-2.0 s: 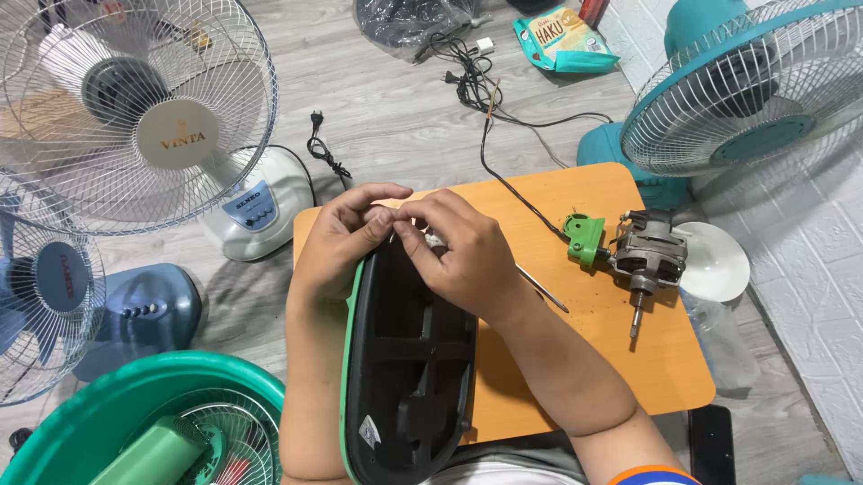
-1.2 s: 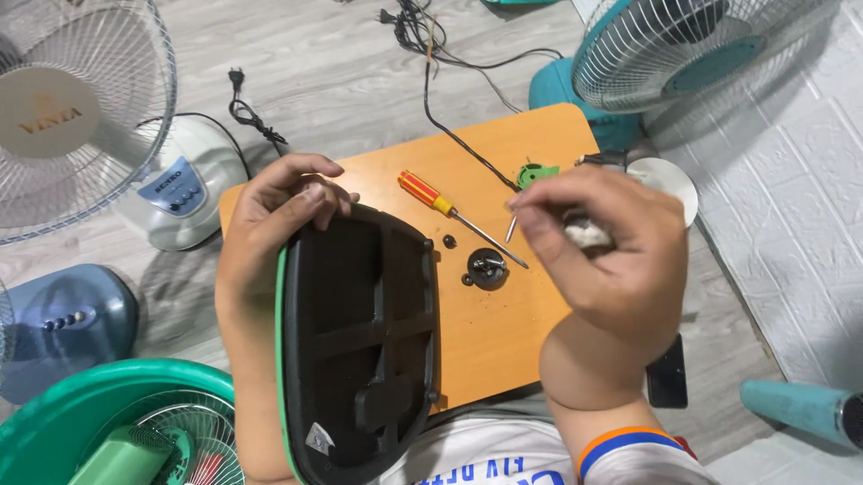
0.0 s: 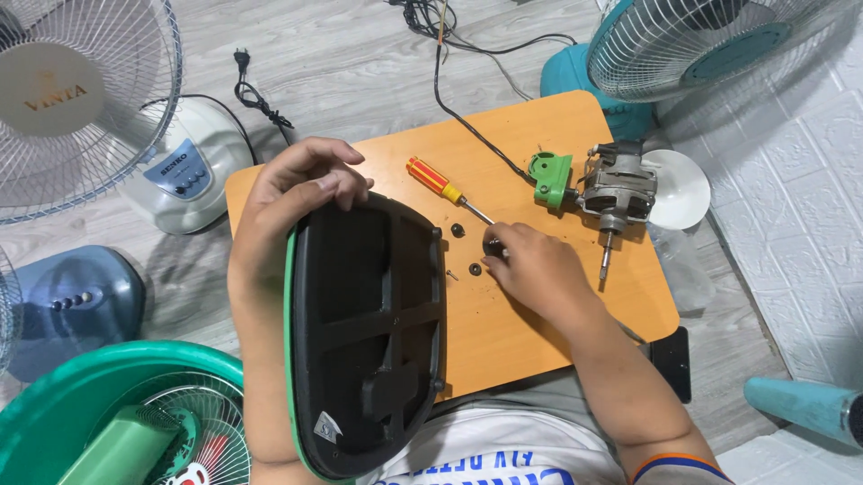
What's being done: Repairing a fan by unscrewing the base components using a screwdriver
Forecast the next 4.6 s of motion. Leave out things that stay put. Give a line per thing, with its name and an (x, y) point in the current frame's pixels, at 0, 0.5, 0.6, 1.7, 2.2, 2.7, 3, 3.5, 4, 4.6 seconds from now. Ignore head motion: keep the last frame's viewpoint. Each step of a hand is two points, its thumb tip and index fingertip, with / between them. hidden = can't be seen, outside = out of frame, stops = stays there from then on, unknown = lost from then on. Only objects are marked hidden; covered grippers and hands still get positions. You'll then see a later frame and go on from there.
green fan base with black underside: (367, 330) (368, 330) (369, 331) (243, 304) (246, 273) (384, 246) (366, 297) (360, 309) (344, 315) (346, 306)
screwdriver with American flag handle: (598, 288) (673, 290) (688, 292) (475, 208) (489, 174) (590, 157) (544, 187) (463, 210) (421, 202) (435, 198)
left hand: (332, 181)/(357, 156) (316, 167)/(330, 215) (311, 177)/(323, 221) outside outside (306, 348)/(234, 233) (299, 405)/(261, 307) (294, 353)/(309, 280) (302, 314)/(324, 272) (301, 301)/(328, 265)
right hand: (493, 265)/(489, 238) (681, 289)/(728, 248) (749, 302)/(762, 251) (414, 233)/(411, 178) (429, 200)/(424, 129) (534, 165)/(545, 98) (494, 202)/(485, 144) (444, 211)/(395, 176) (363, 216)/(354, 176) (379, 202)/(385, 187)

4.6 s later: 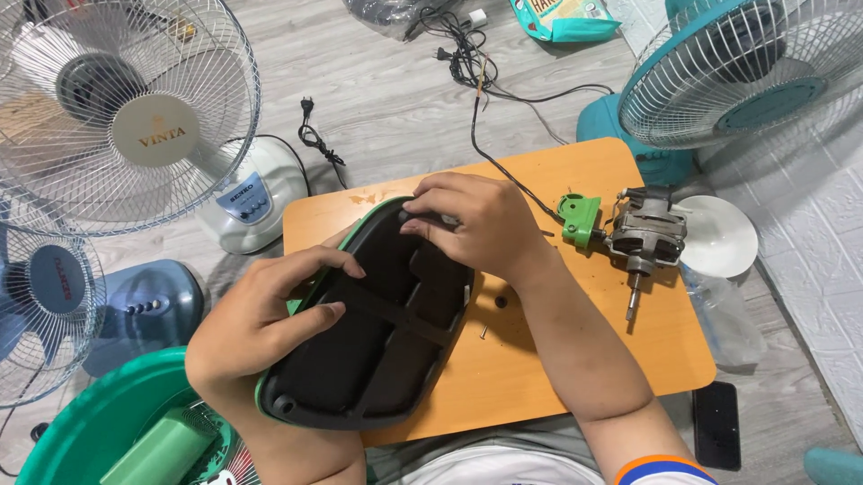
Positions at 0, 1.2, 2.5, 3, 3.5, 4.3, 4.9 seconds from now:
green fan base with black underside: (371, 317) (359, 301) (390, 266) (398, 256) stops
screwdriver with American flag handle: (456, 224) (644, 343) (631, 317) (617, 332) (602, 337) (586, 341) (589, 342)
left hand: (332, 309)/(357, 278) (324, 281)/(334, 246) (356, 399)/(359, 336) (345, 377)/(359, 343) (352, 370)/(349, 345) (341, 379)/(347, 327) (341, 382)/(349, 327)
right hand: (406, 226)/(411, 212) (675, 362)/(690, 272) (707, 318)/(767, 267) (700, 332)/(685, 282) (661, 362)/(712, 303) (638, 369)/(695, 297) (640, 369)/(698, 298)

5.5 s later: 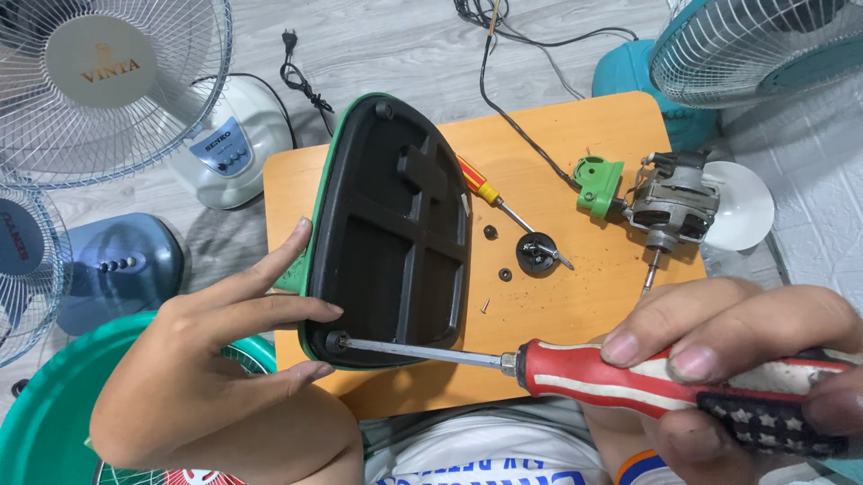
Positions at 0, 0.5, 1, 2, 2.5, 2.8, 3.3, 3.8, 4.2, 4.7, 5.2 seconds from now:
green fan base with black underside: (388, 236) (388, 234) (385, 233) (377, 250) stops
screwdriver with American flag handle: (614, 377) (606, 389) (606, 392) (572, 409) (570, 347) (556, 311) (563, 344) (561, 362) (562, 335) (560, 337) (561, 349)
left hand: (311, 380)/(324, 321) (299, 381)/(325, 297) (301, 375)/(354, 242) (306, 390)/(320, 263) (309, 389)/(327, 257) stops
right hand: (675, 433)/(810, 384) (652, 458)/(694, 380) (773, 406)/(699, 363) outside/(686, 445) (768, 465)/(700, 322) (730, 336)/(682, 220) (671, 412)/(718, 341) (648, 459)/(711, 414) (783, 456)/(697, 294) (697, 402)/(691, 313) (681, 418)/(690, 365)

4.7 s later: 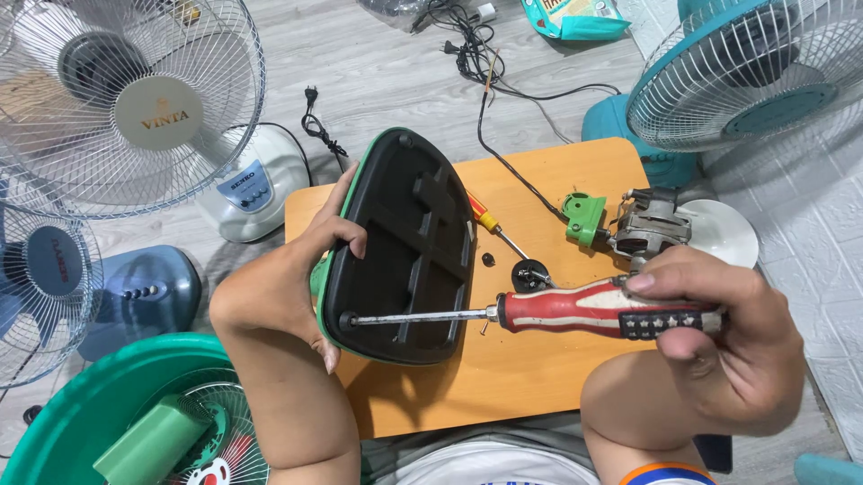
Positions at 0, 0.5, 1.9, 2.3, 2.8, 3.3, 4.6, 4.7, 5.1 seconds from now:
screwdriver with American flag handle: (553, 310) (554, 321) (554, 289) (557, 315) (557, 325) (559, 338) (555, 330) (555, 322) (555, 307)
right hand: (661, 351)/(655, 286) (652, 371)/(656, 325) (647, 297)/(664, 233) (641, 374)/(671, 296) (640, 382)/(651, 352) (643, 408)/(660, 397) (647, 387)/(671, 370) (640, 371)/(678, 331) (633, 334)/(657, 294)

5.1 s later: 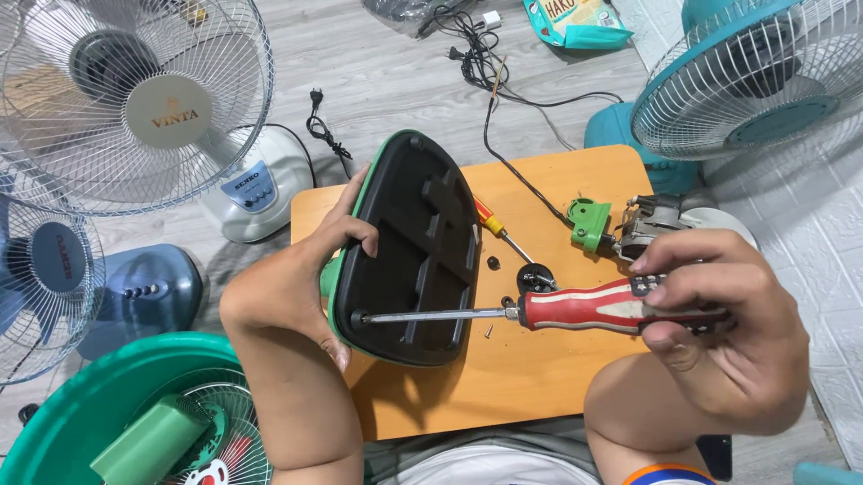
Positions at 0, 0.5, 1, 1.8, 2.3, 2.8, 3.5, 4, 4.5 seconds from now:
screwdriver with American flag handle: (564, 309) (565, 325) (570, 339) (566, 325) (562, 326) (564, 316) (565, 327) (562, 299) (564, 320)
right hand: (641, 336)/(664, 297) (639, 383)/(679, 360) (629, 398)/(705, 341) (644, 393)/(671, 316) (637, 375)/(664, 325) (647, 356)/(675, 313) (644, 381)/(708, 328) (626, 326)/(669, 248) (634, 373)/(666, 330)

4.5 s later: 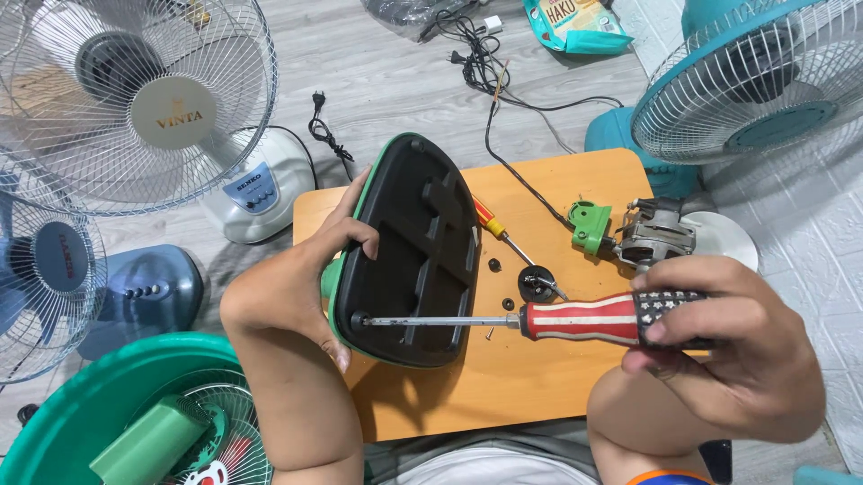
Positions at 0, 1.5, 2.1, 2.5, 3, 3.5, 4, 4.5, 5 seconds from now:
screwdriver with American flag handle: (564, 321) (566, 317) (565, 311) (567, 320) (569, 315) (567, 321) (564, 319) (564, 301) (562, 329)
right hand: (633, 373)/(666, 330) (650, 360)/(668, 331) (664, 356)/(688, 300) (643, 359)/(681, 341) (684, 379)/(718, 303) (663, 360)/(685, 334) (657, 355)/(704, 326) (690, 316)/(665, 253) (644, 386)/(671, 334)

